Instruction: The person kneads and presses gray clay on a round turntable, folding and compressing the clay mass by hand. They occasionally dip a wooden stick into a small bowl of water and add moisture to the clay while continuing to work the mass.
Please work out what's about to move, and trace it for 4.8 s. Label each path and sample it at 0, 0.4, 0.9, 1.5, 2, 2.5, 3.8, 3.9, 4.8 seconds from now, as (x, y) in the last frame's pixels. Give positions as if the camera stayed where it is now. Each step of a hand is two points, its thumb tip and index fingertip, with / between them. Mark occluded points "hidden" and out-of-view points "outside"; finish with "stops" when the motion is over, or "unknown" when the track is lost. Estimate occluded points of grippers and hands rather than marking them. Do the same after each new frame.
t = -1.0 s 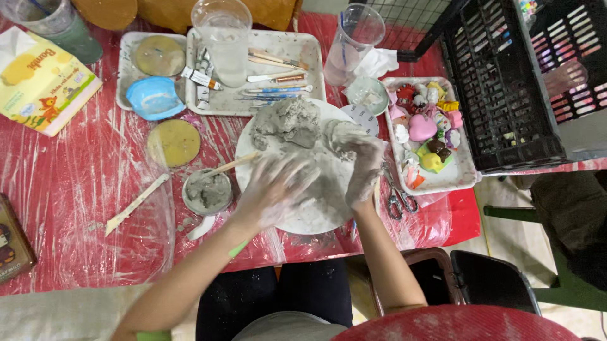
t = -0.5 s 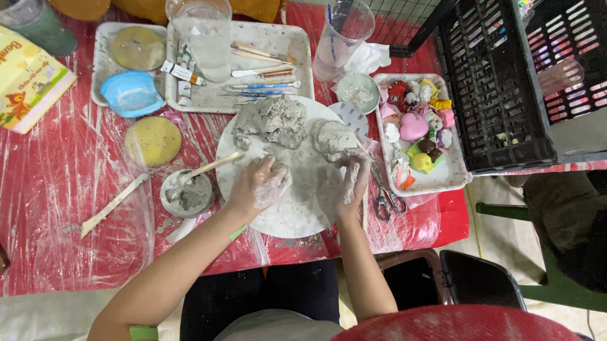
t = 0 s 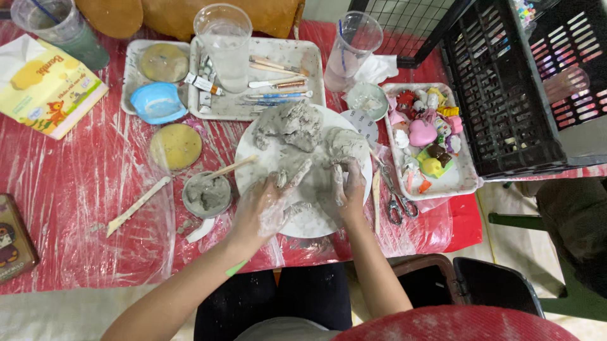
small crumbly gray clay lump: (280, 180) (268, 193) (265, 203) (261, 197) (318, 190) (285, 195) (301, 188) (302, 186) (303, 182)
rounded gray clay lump: (347, 146) (347, 146) (347, 146) (347, 146) (347, 146) (347, 146) (343, 184) (349, 193) hidden
left hand: (288, 204)/(278, 170) (268, 206)/(262, 173) (267, 216)/(252, 189) (272, 206)/(255, 182) (342, 229)/(343, 196) (301, 212)/(301, 190) (313, 206)/(310, 181) (314, 210)/(313, 182) (304, 199)/(291, 179)
right hand: (334, 172)/(334, 164) (287, 206)/(291, 168) (286, 221)/(288, 192) (373, 166)/(350, 168) (352, 176)/(325, 170) (351, 172)/(340, 189) (336, 203)/(351, 164) (349, 214)/(356, 178) (336, 150)/(320, 154)

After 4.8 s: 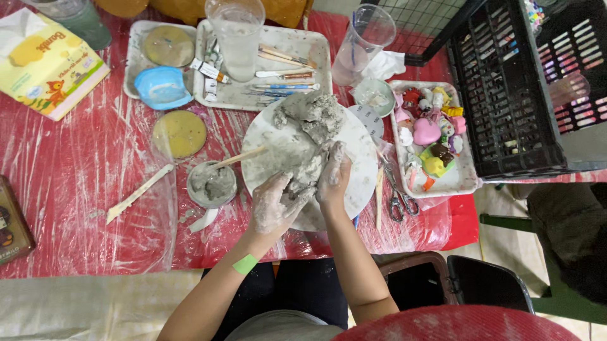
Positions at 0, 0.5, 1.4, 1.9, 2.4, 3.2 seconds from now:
small crumbly gray clay lump: (305, 176) (310, 152) (317, 125) (300, 108) (310, 112) (324, 115)
large rough gray clay mass: (311, 115) (307, 113) (319, 85) (303, 66) (296, 67) (296, 67)
left hand: (308, 193)/(295, 172) (306, 166)/(297, 146) (315, 139)/(306, 122) (298, 118)/(284, 99) (307, 123)/(311, 116) (284, 118)/(283, 104)
right hand: (339, 145)/(323, 148) (331, 143)/(351, 135) (347, 101)/(336, 98) (332, 84)/(323, 74) (291, 133)/(315, 83) (304, 129)/(334, 89)

